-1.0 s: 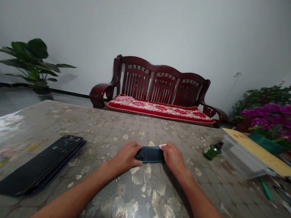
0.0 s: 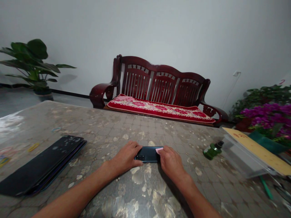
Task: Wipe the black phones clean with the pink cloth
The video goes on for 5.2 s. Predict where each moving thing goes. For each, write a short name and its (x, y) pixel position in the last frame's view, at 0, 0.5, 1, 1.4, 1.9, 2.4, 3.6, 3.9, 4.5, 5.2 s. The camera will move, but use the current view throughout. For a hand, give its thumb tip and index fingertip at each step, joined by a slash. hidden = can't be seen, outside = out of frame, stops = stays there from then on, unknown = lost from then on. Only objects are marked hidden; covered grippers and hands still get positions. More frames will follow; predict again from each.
small pink cloth: (159, 150) (154, 155) (150, 157) (152, 155) (157, 149) (159, 146) (155, 151) (159, 149) (161, 148) (158, 145)
right hand: (161, 154)/(156, 154) (157, 159)/(153, 160) (154, 162)/(149, 161) (155, 159)/(150, 159) (159, 153)/(154, 153) (161, 150)/(156, 149) (157, 155)/(152, 155) (161, 153)/(156, 152) (163, 151)/(158, 150) (159, 149)/(154, 148)

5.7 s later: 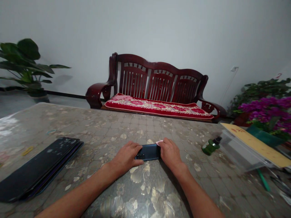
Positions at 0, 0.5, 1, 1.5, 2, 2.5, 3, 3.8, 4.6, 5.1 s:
black phone with dark blue back: (148, 152) (147, 152) (138, 154) (142, 152) (143, 152) (146, 153) (148, 153) (150, 155) (153, 156) (151, 154)
small pink cloth: (160, 142) (157, 146) (147, 161) (154, 145) (154, 145) (157, 144) (157, 145) (161, 145) (168, 136) (162, 136)
left hand: (142, 161)/(143, 151) (139, 159)/(142, 147) (134, 145)/(141, 141) (142, 169)/(147, 147) (137, 163)/(141, 149) (135, 164)/(143, 152) (130, 166)/(146, 149) (135, 172)/(146, 147) (154, 158)/(158, 158) (145, 143)/(160, 154)
right hand: (160, 146)/(156, 145) (161, 148)/(157, 149) (152, 162)/(150, 164) (159, 148)/(153, 146) (155, 149)/(151, 149) (160, 147)/(154, 146) (159, 146)/(155, 145) (160, 145)/(157, 145) (168, 136)/(164, 133) (166, 141)/(160, 138)

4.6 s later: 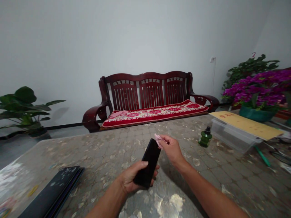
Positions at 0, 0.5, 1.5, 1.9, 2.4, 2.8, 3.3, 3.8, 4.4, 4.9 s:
small pink cloth: (159, 140) (154, 141) (147, 146) (148, 145) (154, 146) (153, 150) (155, 150) (148, 149) (146, 149) (143, 150)
left hand: (148, 164)/(154, 163) (140, 152)/(156, 158) (139, 152)/(152, 157) (138, 151)/(149, 153) (143, 154)/(144, 148) unknown
right hand: (158, 139)/(155, 138) (158, 144)/(152, 144) (150, 151)/(145, 151) (149, 147)/(146, 148) (153, 146)/(153, 144) (152, 150)/(151, 147) (154, 148)/(153, 147) (149, 151)/(145, 151) (149, 150)/(145, 152) (147, 151)/(143, 153)

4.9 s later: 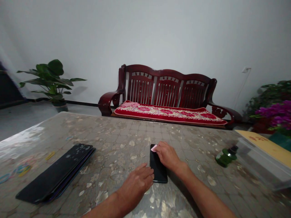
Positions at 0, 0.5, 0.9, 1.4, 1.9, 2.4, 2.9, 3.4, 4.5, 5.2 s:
small pink cloth: (154, 148) (152, 149) (153, 145) (153, 149) (158, 147) (158, 148) (164, 164) (177, 150) (178, 150) (166, 153)
left hand: (153, 179)/(156, 179) (152, 179)/(155, 180) (152, 179)/(155, 180) (153, 179)/(156, 181) (152, 179)/(155, 181) (153, 179)/(156, 180) (151, 180)/(156, 178) (141, 154)/(162, 149) (155, 175)/(149, 156) (149, 177)/(150, 164)
right hand: (158, 150)/(153, 152) (156, 151)/(151, 152) (156, 147)/(151, 148) (156, 152)/(151, 154) (160, 149)/(156, 152) (161, 151)/(155, 152) (165, 165)/(162, 167) (178, 151)/(177, 148) (178, 150)/(177, 146) (167, 156)/(163, 156)

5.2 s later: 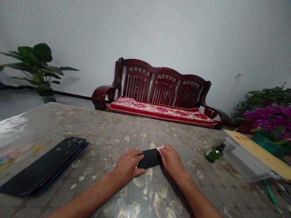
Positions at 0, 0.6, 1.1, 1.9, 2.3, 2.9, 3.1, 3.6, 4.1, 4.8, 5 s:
small pink cloth: (160, 149) (152, 149) (153, 153) (159, 153) (152, 160) (162, 161) (159, 164) (164, 159) (164, 152) (167, 150) (162, 151)
left hand: (142, 171)/(144, 159) (142, 170)/(144, 162) (142, 170)/(144, 161) (141, 171)/(144, 159) (142, 171)/(144, 160) (141, 170)/(144, 159) (141, 169)/(144, 158) (141, 167)/(143, 157) (139, 166)/(144, 156) (134, 164)/(146, 155) (132, 164)/(145, 157)
right hand: (161, 152)/(157, 152) (155, 151)/(150, 153) (156, 155)/(150, 156) (161, 155)/(156, 156) (157, 162)/(150, 163) (168, 164)/(161, 166) (165, 165)/(158, 169) (170, 162)/(162, 164) (167, 153)/(162, 153) (168, 152)/(163, 152) (167, 154)/(161, 155)

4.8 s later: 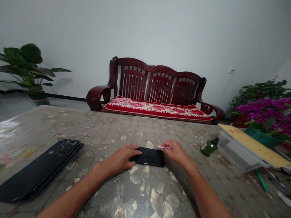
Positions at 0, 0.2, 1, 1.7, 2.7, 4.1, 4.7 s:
small pink cloth: (163, 147) (159, 149) (154, 160) (147, 150) (148, 141) (144, 152) (147, 154)
left hand: (131, 163)/(142, 153) (129, 163)/(142, 155) (145, 184)/(144, 156) (135, 171)/(145, 165) (137, 175)/(145, 168) stops
right hand: (164, 149)/(160, 150) (163, 151)/(158, 152) (158, 161)/(150, 164) (152, 151)/(145, 154) (151, 144)/(145, 145) (146, 153)/(140, 156) (151, 155)/(144, 158)

